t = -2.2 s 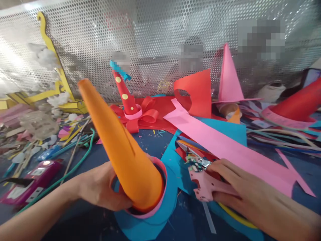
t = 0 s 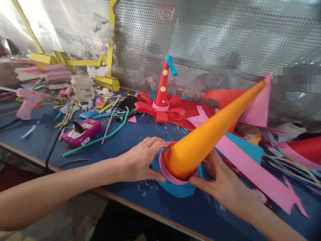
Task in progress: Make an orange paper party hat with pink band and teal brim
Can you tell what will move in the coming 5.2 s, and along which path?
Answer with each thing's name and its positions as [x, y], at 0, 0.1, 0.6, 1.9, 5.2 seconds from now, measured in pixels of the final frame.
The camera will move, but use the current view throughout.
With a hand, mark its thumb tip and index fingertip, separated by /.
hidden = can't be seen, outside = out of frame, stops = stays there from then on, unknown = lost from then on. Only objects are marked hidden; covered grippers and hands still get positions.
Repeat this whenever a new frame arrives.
orange cone hat with pink band and teal brim: [193, 149] [195, 148] [194, 147] [193, 146] [195, 141]
left hand: [167, 182]/[172, 150] [167, 173]/[172, 161] [156, 146]/[175, 142] [172, 175]/[180, 180] [186, 170]/[187, 141]
right hand: [191, 175]/[196, 142] [193, 176]/[196, 148] [197, 178]/[196, 147] [245, 197]/[233, 174] [220, 168]/[201, 162]

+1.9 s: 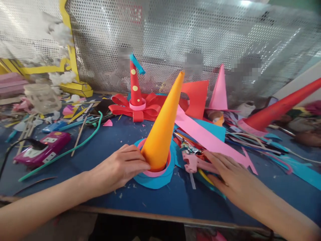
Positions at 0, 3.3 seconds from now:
left hand: [143, 169]/[151, 171] [156, 161]/[157, 133]
right hand: [211, 171]/[201, 154] [187, 151]/[172, 150]

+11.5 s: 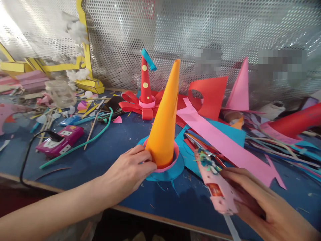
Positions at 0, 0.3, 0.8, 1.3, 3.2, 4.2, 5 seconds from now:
orange cone hat with pink band and teal brim: [163, 134] [165, 132] [168, 130] [167, 127] hidden [158, 129] [158, 133]
pink hot glue gun with scraps stuck on its nozzle: [218, 187] [208, 176] hidden hidden [203, 177] stops
left hand: [152, 166]/[155, 173] [152, 167]/[159, 168] [164, 158]/[169, 135] [160, 157]/[164, 135] unknown
right hand: [231, 197]/[221, 176] [218, 183]/[213, 170] [181, 171]/[170, 167] [171, 160]/[170, 169] [187, 155]/[173, 140] [179, 160]/[171, 161] [191, 157]/[184, 155]

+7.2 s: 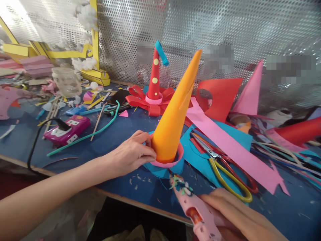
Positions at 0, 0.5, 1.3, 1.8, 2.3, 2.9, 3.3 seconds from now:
left hand: [154, 158]/[155, 163] [151, 153]/[154, 154] [158, 161]/[162, 169] [157, 160]/[161, 164] [158, 157]/[162, 165] [158, 160]/[161, 166] [151, 157]/[155, 156]

